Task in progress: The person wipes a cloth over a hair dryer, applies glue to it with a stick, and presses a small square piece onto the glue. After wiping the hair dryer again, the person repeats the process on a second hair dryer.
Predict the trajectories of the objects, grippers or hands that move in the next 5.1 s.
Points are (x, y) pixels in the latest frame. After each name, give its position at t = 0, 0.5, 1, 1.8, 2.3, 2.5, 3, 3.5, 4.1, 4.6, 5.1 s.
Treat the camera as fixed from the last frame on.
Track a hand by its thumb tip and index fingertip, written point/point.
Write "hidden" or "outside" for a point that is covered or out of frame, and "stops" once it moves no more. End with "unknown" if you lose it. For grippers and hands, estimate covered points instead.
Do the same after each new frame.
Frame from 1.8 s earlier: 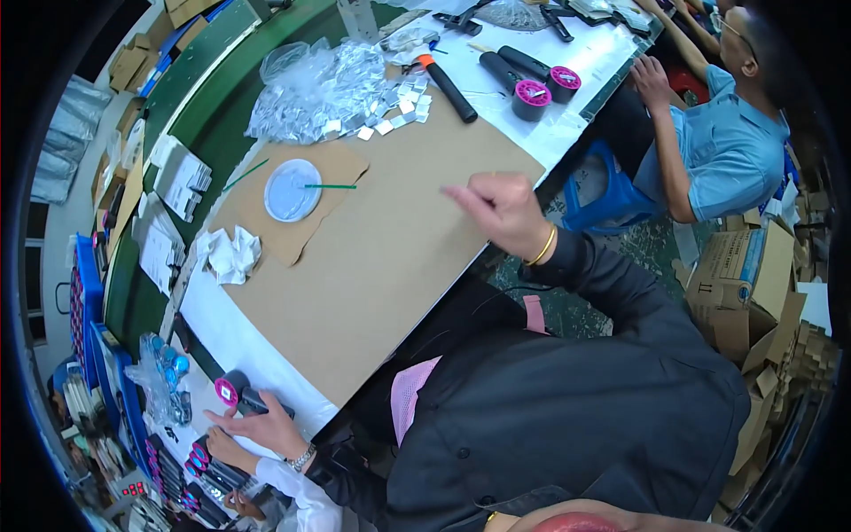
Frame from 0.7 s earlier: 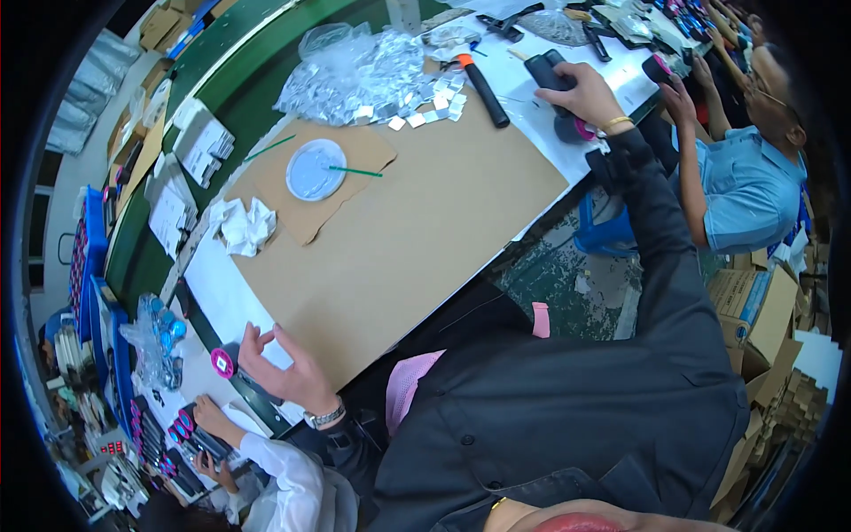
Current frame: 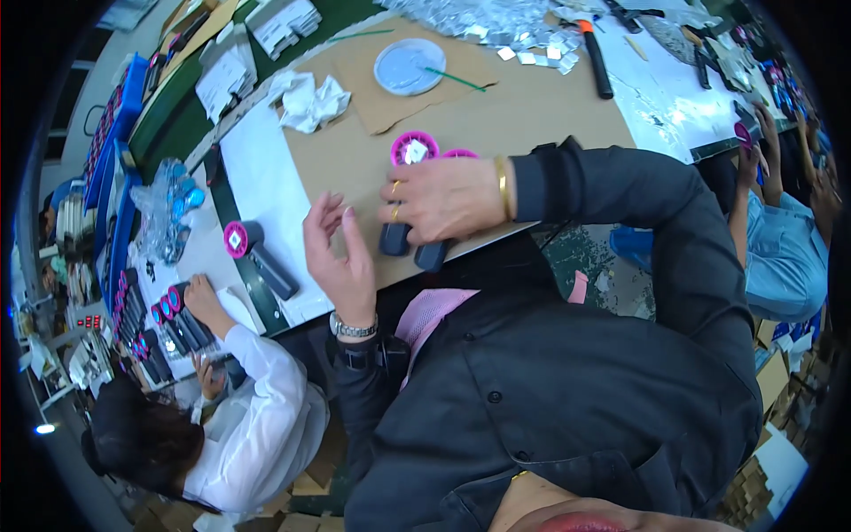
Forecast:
black and pink hair dryer: (435, 247) (440, 190) stops
black and pink hair dryer: (404, 190) (398, 189) (398, 189) (398, 189) (398, 189) (398, 189) (397, 187) (396, 188) (394, 205) stops
left hand: (348, 214)/(326, 194) (359, 220)/(350, 198) (384, 220)/(368, 201) (353, 223)/(337, 201) (362, 223)/(342, 198) (372, 220)/(349, 195) (371, 199)/(355, 179) (411, 213)/(357, 181) (405, 170)/(386, 141) (418, 153)/(413, 144) (430, 153)/(424, 142)
right hand: (440, 227)/(431, 226) (500, 207)/(494, 194) (481, 219)/(476, 208) (490, 206)/(487, 201) (484, 197)/(481, 194) (475, 191)/(471, 185) (476, 193)/(473, 186) (469, 185)/(465, 175) (470, 134)/(470, 121) (468, 90)/(469, 73) (433, 168)/(410, 101)

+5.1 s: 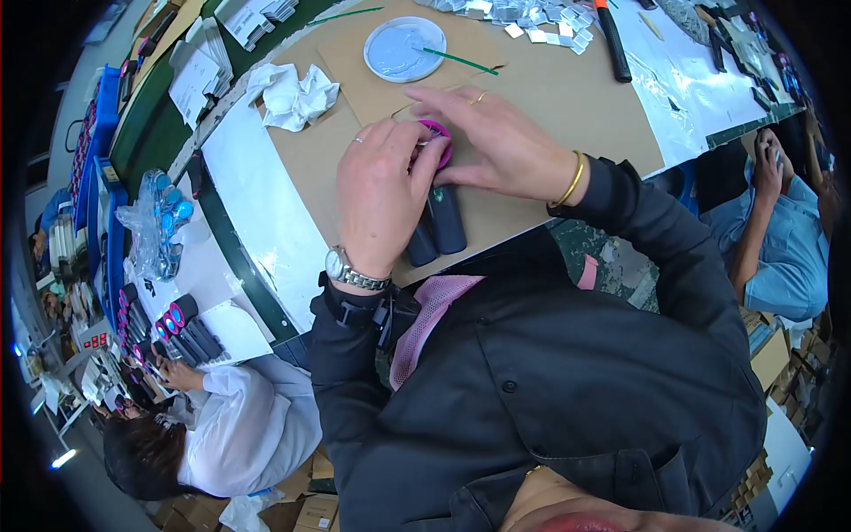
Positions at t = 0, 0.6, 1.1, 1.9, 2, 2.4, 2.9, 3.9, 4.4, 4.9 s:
thin green glue stick: (460, 60) (460, 60) (459, 58) (451, 44) (451, 44) (442, 40) (449, 18) (454, 15) (456, 39) (447, 10)
left hand: (436, 148)/(429, 136) (422, 167)/(429, 138) (432, 180)/(439, 152) (433, 183)/(441, 160) (435, 183)/(443, 159) (436, 176)/(443, 154) stops
right hand: (440, 163)/(411, 91) (472, 132)/(453, 81) (472, 73)/(472, 51) (461, 40)/(467, 41) (461, 41)/(468, 42) (459, 35)/(461, 41) (479, 18)/(473, 22) (490, 12)/(479, 20) (471, 35)/(474, 41) (485, 8)/(472, 13)

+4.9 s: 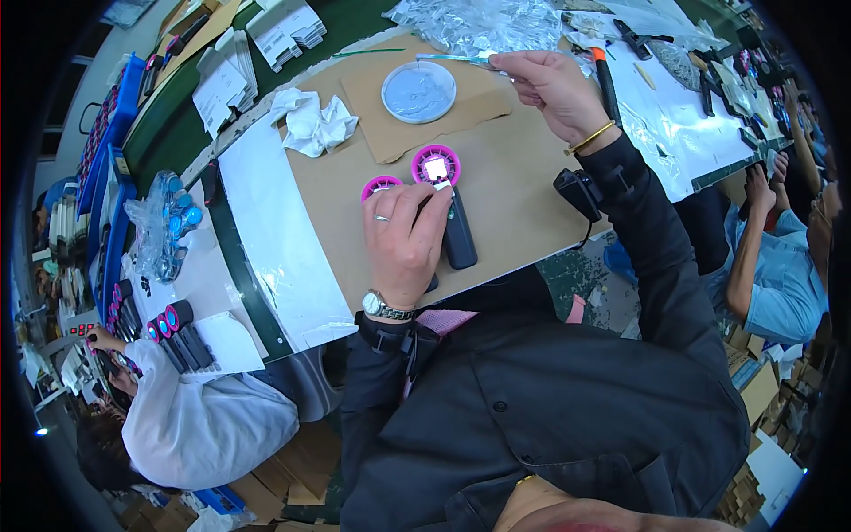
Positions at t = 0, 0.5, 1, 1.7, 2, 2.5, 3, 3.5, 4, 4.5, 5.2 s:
thin green glue stick: (464, 59) (486, 85) (484, 175) (469, 183) (478, 175) (482, 194) (487, 202) (487, 103) (470, 78) (454, 84) (469, 66)
left hand: (442, 206)/(445, 190) (443, 206)/(445, 190) (440, 209)/(443, 193) (441, 210)/(443, 196) (439, 209)/(440, 196) (434, 203)/(430, 195) (435, 204)/(431, 196) (388, 202)/(372, 181) (400, 221)/(395, 198) (404, 217)/(406, 196) (398, 219)/(399, 201)
right hand: (497, 60)/(485, 63) (528, 87)/(512, 94) (511, 186)/(507, 167) (514, 200)/(494, 188) (516, 189)/(507, 174) (521, 205)/(510, 193) (533, 215)/(517, 208) (516, 108)/(514, 102) (481, 76)/(486, 77) (467, 76)/(465, 82) (497, 66)/(490, 71)

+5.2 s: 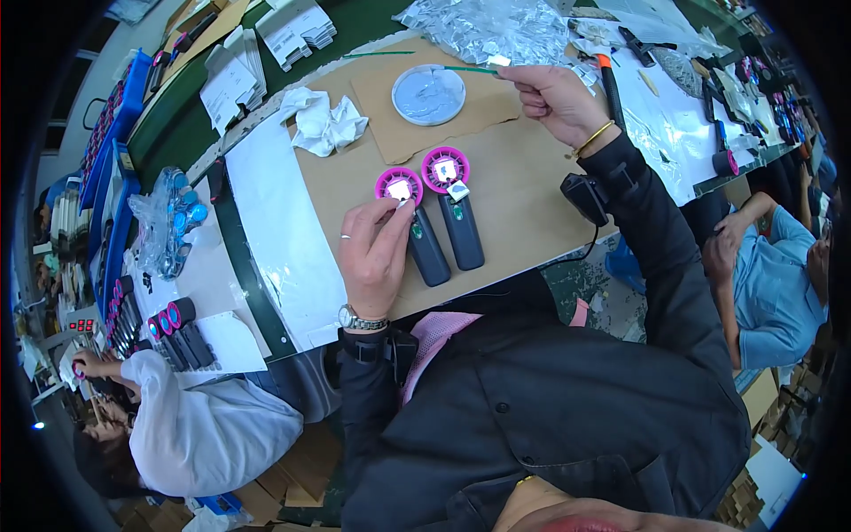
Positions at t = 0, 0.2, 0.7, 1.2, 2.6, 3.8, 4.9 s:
thin green glue stick: (476, 70) (474, 57) (464, 79) (451, 170) (440, 209) (459, 109) (459, 109)
left hand: (405, 220)/(407, 201) (404, 222)/(408, 203) (404, 222)/(407, 202) (409, 224)/(407, 210) (399, 221)/(393, 214) (384, 227)/(366, 216) (444, 196)/(420, 128)
right hand: (504, 71)/(498, 76) (510, 57)/(503, 63) (509, 78)/(503, 90) (479, 163)/(470, 162) (481, 216)/(466, 205) (554, 57)/(553, 48) (453, 159)/(450, 150)

